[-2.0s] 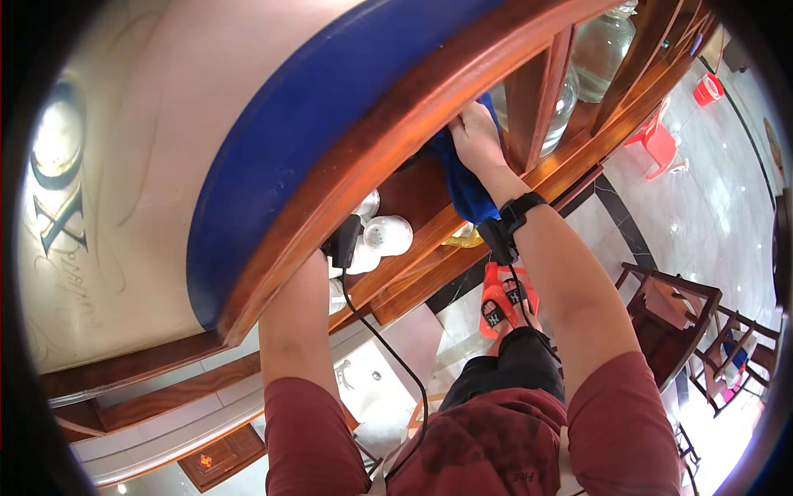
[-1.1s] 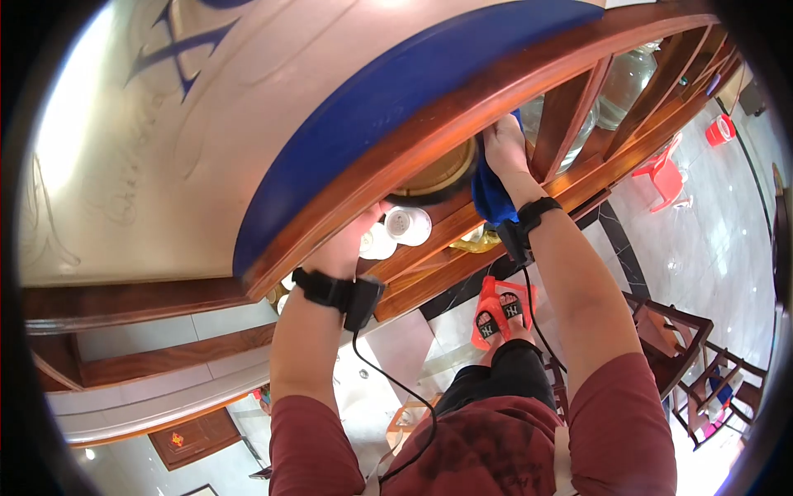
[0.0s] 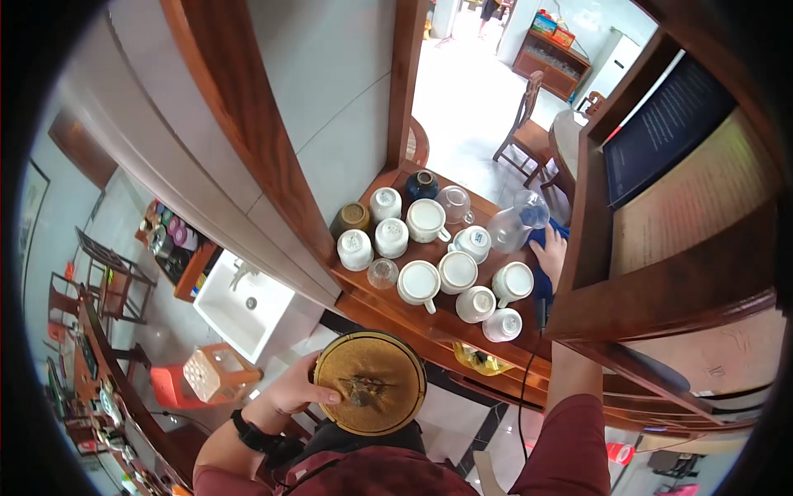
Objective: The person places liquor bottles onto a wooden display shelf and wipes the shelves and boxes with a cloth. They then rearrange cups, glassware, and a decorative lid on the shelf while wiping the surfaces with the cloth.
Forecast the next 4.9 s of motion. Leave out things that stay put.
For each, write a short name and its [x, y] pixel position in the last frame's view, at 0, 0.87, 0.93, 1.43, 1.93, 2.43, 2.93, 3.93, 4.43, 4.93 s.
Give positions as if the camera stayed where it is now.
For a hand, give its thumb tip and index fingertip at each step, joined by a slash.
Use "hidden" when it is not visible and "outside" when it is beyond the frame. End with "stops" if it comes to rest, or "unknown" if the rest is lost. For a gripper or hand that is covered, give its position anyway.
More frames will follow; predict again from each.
blue cleaning cloth: [543, 263] [543, 313] [538, 323] [526, 393] [538, 372] [557, 320] [572, 271] [551, 376] [627, 396] [572, 396]
round gold-lidded container: [369, 382] [369, 391] [371, 394] [379, 401] [393, 399] [371, 380] [372, 389] [492, 409] [551, 361] [573, 327]
left hand: [340, 398]/[353, 353] [335, 399]/[359, 358] [337, 401]/[361, 360] [344, 405]/[374, 367] [360, 402]/[387, 365] [340, 389]/[362, 346] [348, 399]/[362, 362] [472, 409]/[485, 384] [541, 357]/[542, 346] [578, 317]/[568, 312]
right hand: [537, 238]/[551, 221] [544, 330]/[557, 312] [540, 338]/[554, 320] [518, 425]/[537, 397] [544, 383]/[560, 349] [552, 313]/[557, 290] [562, 267]/[576, 246] [537, 393]/[555, 371] [629, 374]/[649, 402] [574, 390]/[596, 392]

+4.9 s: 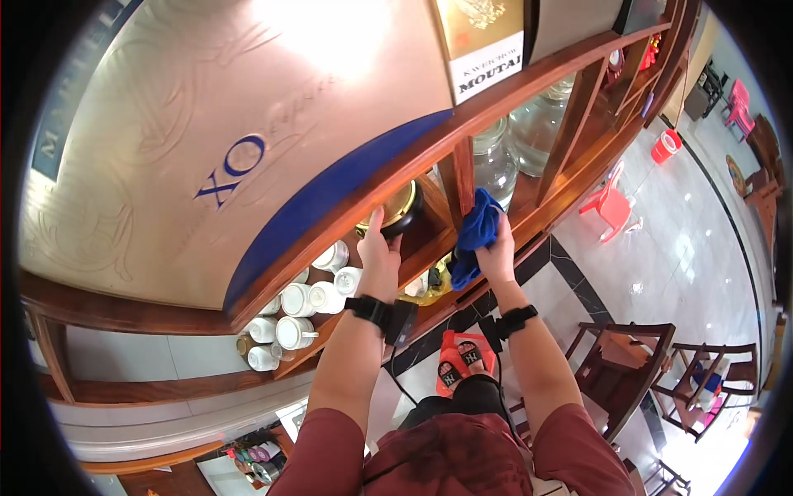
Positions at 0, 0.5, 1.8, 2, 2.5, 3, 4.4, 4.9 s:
blue cleaning cloth: [476, 236] [496, 271] [267, 346] [278, 353] [198, 352] hidden [151, 323] [334, 196]
left hand: [377, 204]/[378, 207] [375, 184]/[375, 192] [371, 295]/[413, 286] [335, 368]/[359, 330] [226, 351]/[192, 335] unknown
right hand: [471, 230]/[491, 201] [495, 272]/[511, 239] [306, 350]/[250, 348] [292, 364]/[240, 362] [216, 362]/[180, 370] unknown

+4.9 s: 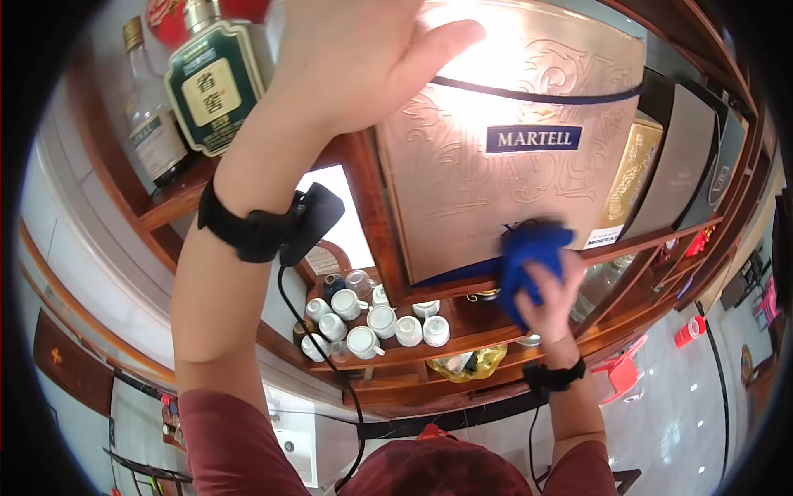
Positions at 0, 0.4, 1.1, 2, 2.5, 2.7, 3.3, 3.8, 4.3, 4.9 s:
blue cleaning cloth: [530, 263] [381, 189] [542, 288] [682, 223] [668, 143] [636, 188] [616, 307] [431, 382] [494, 342] [482, 335]
left hand: [467, 40]/[416, 24] [465, 34]/[384, 31] [384, 26]/outside [461, 30]/outside [466, 31]/outside [437, 26]/outside [313, 161]/[277, 111] [419, 359]/[435, 353] [457, 354]/[448, 335] [450, 338]/[439, 321]
right hand: [525, 286]/[525, 261] [411, 221]/[362, 173] [554, 309]/[547, 284] [685, 220]/[704, 215] [664, 158]/[682, 123] [640, 205]/[657, 166] [628, 306]/[642, 272] [447, 401]/[445, 361] [491, 349]/[495, 322] [487, 347]/[477, 329]

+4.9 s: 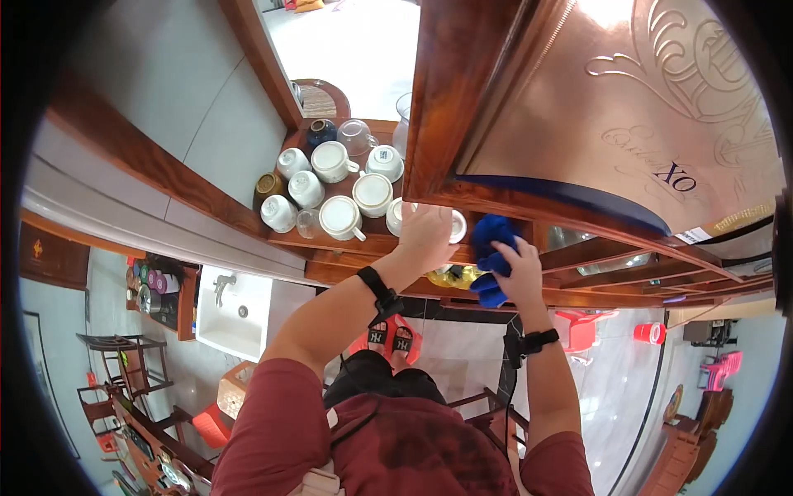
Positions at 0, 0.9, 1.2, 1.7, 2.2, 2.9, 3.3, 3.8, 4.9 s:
blue cleaning cloth: [493, 254] [477, 293] [500, 220] [489, 140] [454, 139] [445, 136] [445, 148] [472, 138] [486, 271]
small white cup: [454, 226] [479, 221] stops
clear glass carafe: [403, 124] [403, 124] [403, 124] [414, 99] [327, 84] [343, 105] [391, 103] [420, 108] [449, 139]
left hand: [455, 245]/[448, 219] [454, 195]/[446, 158] [428, 132]/[389, 79] [430, 111]/[408, 85] [349, 93]/[315, 66] [364, 116]/[330, 86] [412, 116]/[380, 83] [435, 119]/[408, 91] [450, 206]/[427, 161]
right hand: [494, 271]/[490, 246] [491, 294]/[501, 267] [527, 211]/[521, 198] [516, 126]/[520, 121] [455, 154]/[451, 123] [438, 146]/[440, 115] [456, 160]/[444, 134] [496, 133]/[506, 117] [501, 287]/[506, 249]

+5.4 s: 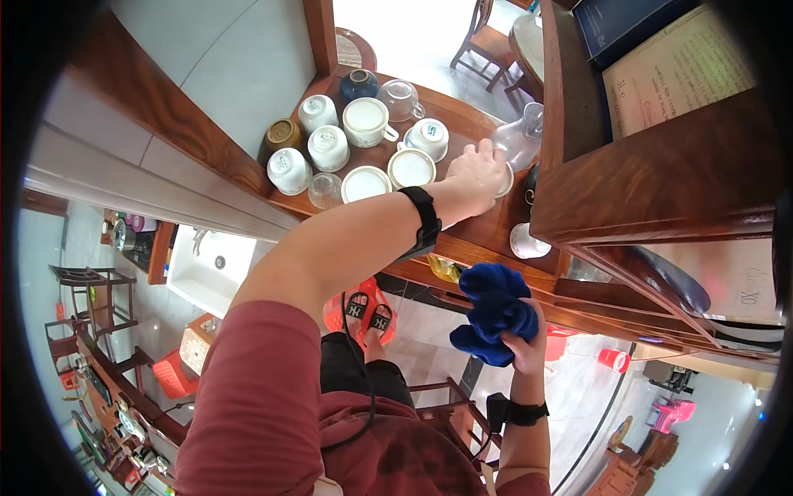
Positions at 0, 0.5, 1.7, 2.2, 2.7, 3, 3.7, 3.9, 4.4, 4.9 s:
blue cleaning cloth: [496, 312] [503, 324] [471, 211] [466, 248] [476, 268] [466, 257] [468, 267] [470, 281] [436, 264] [441, 257]
small white cup: [442, 212] [442, 212] [446, 208] [448, 210] [504, 193] [504, 193] [504, 193] hidden hidden hidden
white mug with handle: [497, 179] [545, 250] [532, 242] stops
white mug with handle: [411, 170] [411, 170] [411, 170] [411, 170] [411, 170] [415, 175] [486, 180] [520, 193] [516, 196] [512, 196]
left hand: [485, 194]/[491, 155] [536, 272]/[546, 240] [442, 216]/[448, 178] [443, 204]/[451, 182] [501, 197]/[503, 177] [440, 202]/[431, 137] [481, 210]/[478, 153] [509, 211]/[513, 161] [506, 212]/[512, 170] [482, 187]/[479, 119]
right hand: [501, 334]/[514, 300] [508, 342]/[523, 312] [476, 228]/[475, 185] [467, 278]/[470, 239] [479, 286]/[490, 247] [468, 286]/[471, 245] [473, 291]/[473, 258] [474, 296]/[474, 257] [448, 277]/[447, 241] [447, 274]/[444, 229]

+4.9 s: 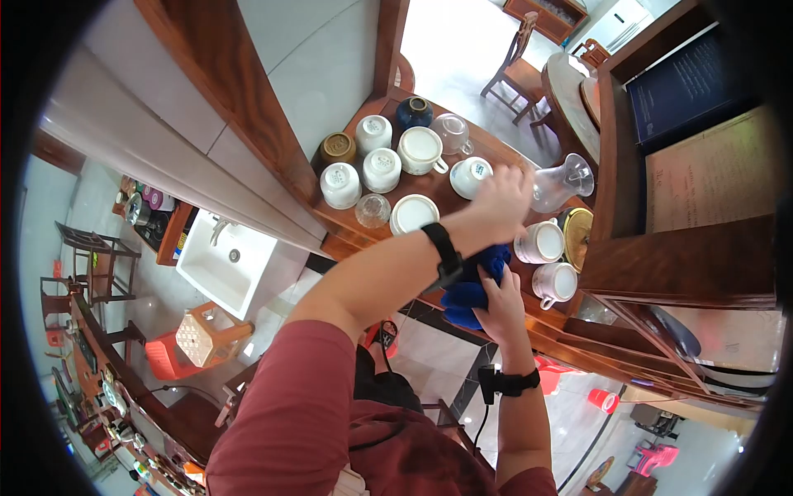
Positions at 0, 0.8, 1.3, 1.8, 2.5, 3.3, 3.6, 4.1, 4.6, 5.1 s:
blue cleaning cloth: [472, 288] [473, 210] [483, 174] [483, 215] [484, 280] [498, 311] [497, 312] [478, 317] [446, 250] [426, 270]
white mug with handle: [414, 216] [414, 216] [414, 216] [414, 216] [414, 216] [458, 205] [460, 207] [491, 234] [502, 244] [502, 244]
white teacup with blue mark: [471, 177] [429, 224] [409, 259] [414, 252] [440, 259] [505, 192] [508, 200] stops
small clear glass: [372, 211] [372, 211] [372, 211] [372, 211] [372, 211] [372, 211] [372, 211] [372, 211] [378, 210] [401, 215]
left hand: [518, 228]/[526, 167] [437, 243]/[427, 190] [412, 277]/[405, 230] [416, 266]/[404, 221] [447, 270]/[437, 229] [512, 203]/[516, 185] [513, 218]/[522, 188] [481, 255]/[488, 210] [388, 220]/[379, 196] [399, 224]/[392, 196]
right hand: [475, 303]/[479, 262] [480, 212]/[490, 176] [491, 167]/[496, 136] [486, 227]/[501, 199] [486, 312]/[487, 284] [504, 326]/[504, 306] [503, 327]/[505, 306] [483, 337]/[485, 311] [449, 275]/[460, 231] [437, 297]/[428, 279]

